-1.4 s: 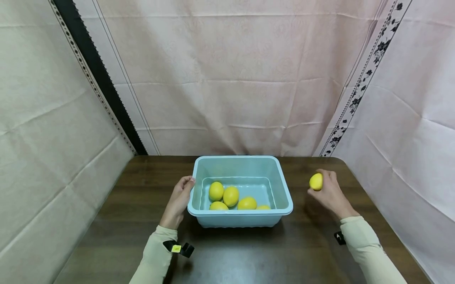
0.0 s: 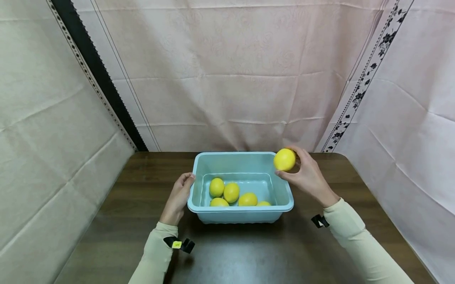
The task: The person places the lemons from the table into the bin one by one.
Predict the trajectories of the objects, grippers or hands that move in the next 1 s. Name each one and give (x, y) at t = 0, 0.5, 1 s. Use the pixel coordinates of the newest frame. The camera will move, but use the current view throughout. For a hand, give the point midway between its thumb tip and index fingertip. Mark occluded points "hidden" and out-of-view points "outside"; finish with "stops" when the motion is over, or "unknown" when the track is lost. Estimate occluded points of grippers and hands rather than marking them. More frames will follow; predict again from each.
yellow lemon: (284, 159) (269, 164) (265, 166)
right hand: (280, 160) (265, 165) (260, 168)

